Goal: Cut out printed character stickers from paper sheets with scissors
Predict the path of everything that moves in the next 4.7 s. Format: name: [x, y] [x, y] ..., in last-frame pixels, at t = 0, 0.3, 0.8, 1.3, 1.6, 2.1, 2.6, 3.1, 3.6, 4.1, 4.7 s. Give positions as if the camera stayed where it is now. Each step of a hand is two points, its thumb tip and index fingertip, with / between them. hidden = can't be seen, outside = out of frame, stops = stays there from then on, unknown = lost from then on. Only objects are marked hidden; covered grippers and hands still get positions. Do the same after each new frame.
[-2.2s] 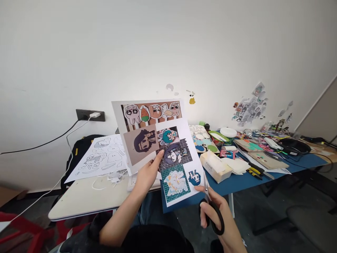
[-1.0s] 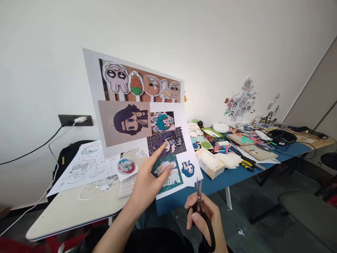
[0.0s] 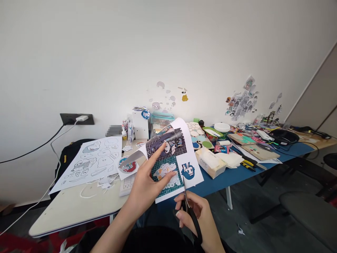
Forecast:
black-handled scissors: [188, 209] [189, 209] [189, 208] [191, 207] [191, 206] [191, 205] [192, 206] [242, 224] [218, 190] [215, 196] [213, 200]
sheet of colorful character photos: [166, 149] [167, 147] [169, 149] [171, 150] [171, 150] [173, 151] [173, 151] [184, 152] [190, 154] [192, 160] [195, 157]
left hand: [173, 170]/[165, 143] [174, 172]/[167, 144] [174, 176]/[168, 146] [176, 178]/[170, 148] [175, 180]/[170, 149] [176, 180]/[171, 149] [176, 175]/[172, 149] [180, 168]/[181, 148] [185, 170]/[186, 149] [187, 180]/[191, 157] [195, 195]/[198, 165]
right hand: [174, 210]/[174, 204] [176, 211]/[174, 204] [172, 217]/[175, 207] [175, 208]/[188, 171] [179, 207]/[189, 165] [173, 207]/[186, 165] [173, 208]/[184, 169] outside/[235, 239] [216, 206]/[208, 207] [208, 218]/[201, 208] [205, 236]/[208, 215]

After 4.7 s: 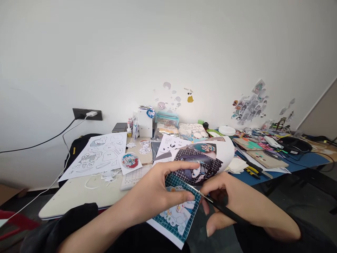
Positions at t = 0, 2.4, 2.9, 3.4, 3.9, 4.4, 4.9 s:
black-handled scissors: [215, 204] hidden hidden [247, 176] [228, 168] [196, 173] [167, 177]
sheet of colorful character photos: [199, 159] hidden hidden [217, 160] [153, 140] [148, 148] [143, 154]
left hand: [198, 197]/[202, 167] [183, 210]/[203, 196] [134, 146]/[133, 145] [139, 146]/[137, 147] [133, 129]/[131, 125] unknown

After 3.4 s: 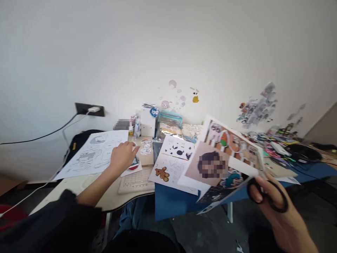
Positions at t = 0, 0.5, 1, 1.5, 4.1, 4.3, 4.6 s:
black-handled scissors: [265, 193] [242, 180] [204, 182] [172, 184] hidden [182, 180] [179, 177]
sheet of colorful character photos: [225, 167] [159, 142] [152, 150] [147, 156] outside stops
left hand: [141, 147]/[140, 147] [138, 130]/[135, 125] unknown
right hand: [257, 177]/[255, 177] [223, 170]/[233, 157] unknown

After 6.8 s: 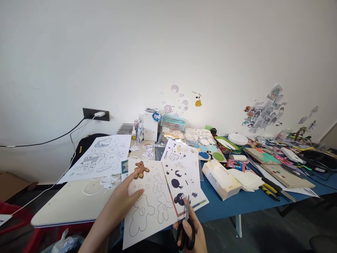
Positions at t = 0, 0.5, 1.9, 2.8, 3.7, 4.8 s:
black-handled scissors: [186, 226] [224, 201] [192, 169] [212, 184] [221, 203] [220, 212]
gingerbread bear template sheet: [161, 195] [195, 179] hidden [103, 160] [103, 157] [103, 157]
template sheet with pink character: [182, 153] [182, 153] [182, 153] [182, 153] [182, 153] [180, 167]
left hand: [141, 185]/[142, 167] [140, 188]/[145, 173] unknown
right hand: [182, 215]/[186, 200] [218, 197]/[215, 178] [184, 166]/[187, 155] [204, 179]/[207, 171] [212, 199]/[211, 194] [214, 208]/[213, 204]

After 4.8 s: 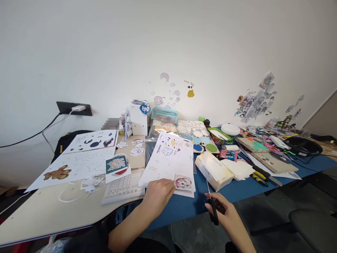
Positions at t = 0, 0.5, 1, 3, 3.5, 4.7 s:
black-handled scissors: [212, 205] [209, 203] [195, 183] [202, 211] [210, 219] [213, 228]
template sheet with pink character: [170, 163] [169, 165] [163, 173] [172, 167] [162, 166] [162, 165]
left hand: [173, 187]/[175, 191] [174, 187]/[179, 186] [171, 206]/[175, 207] unknown
right hand: [206, 202]/[205, 197] [205, 198]/[202, 196] [193, 180]/[187, 171] [200, 202]/[206, 188] [209, 212]/[211, 192] [212, 218]/[213, 195]

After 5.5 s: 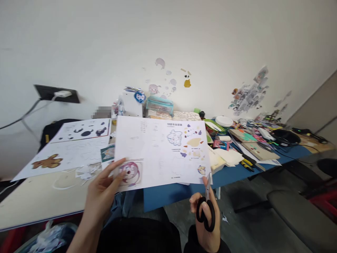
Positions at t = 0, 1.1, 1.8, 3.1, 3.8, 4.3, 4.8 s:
black-handled scissors: [206, 208] [220, 207] [196, 207] [182, 161] [182, 165] [181, 172] hidden
template sheet with pink character: [161, 153] [179, 160] [165, 157] [117, 153] [127, 160] [148, 178] [159, 162]
left hand: [130, 171]/[125, 159] [145, 173]/[147, 162] [140, 171]/[140, 159] [89, 179]/[70, 158] [67, 188]/[37, 160] [121, 163]/[133, 156] [147, 157]/[142, 151]
right hand: [208, 200]/[208, 180] [216, 196]/[220, 179] [193, 208]/[191, 196] [182, 164]/[183, 160] [190, 129]/[185, 134] unknown

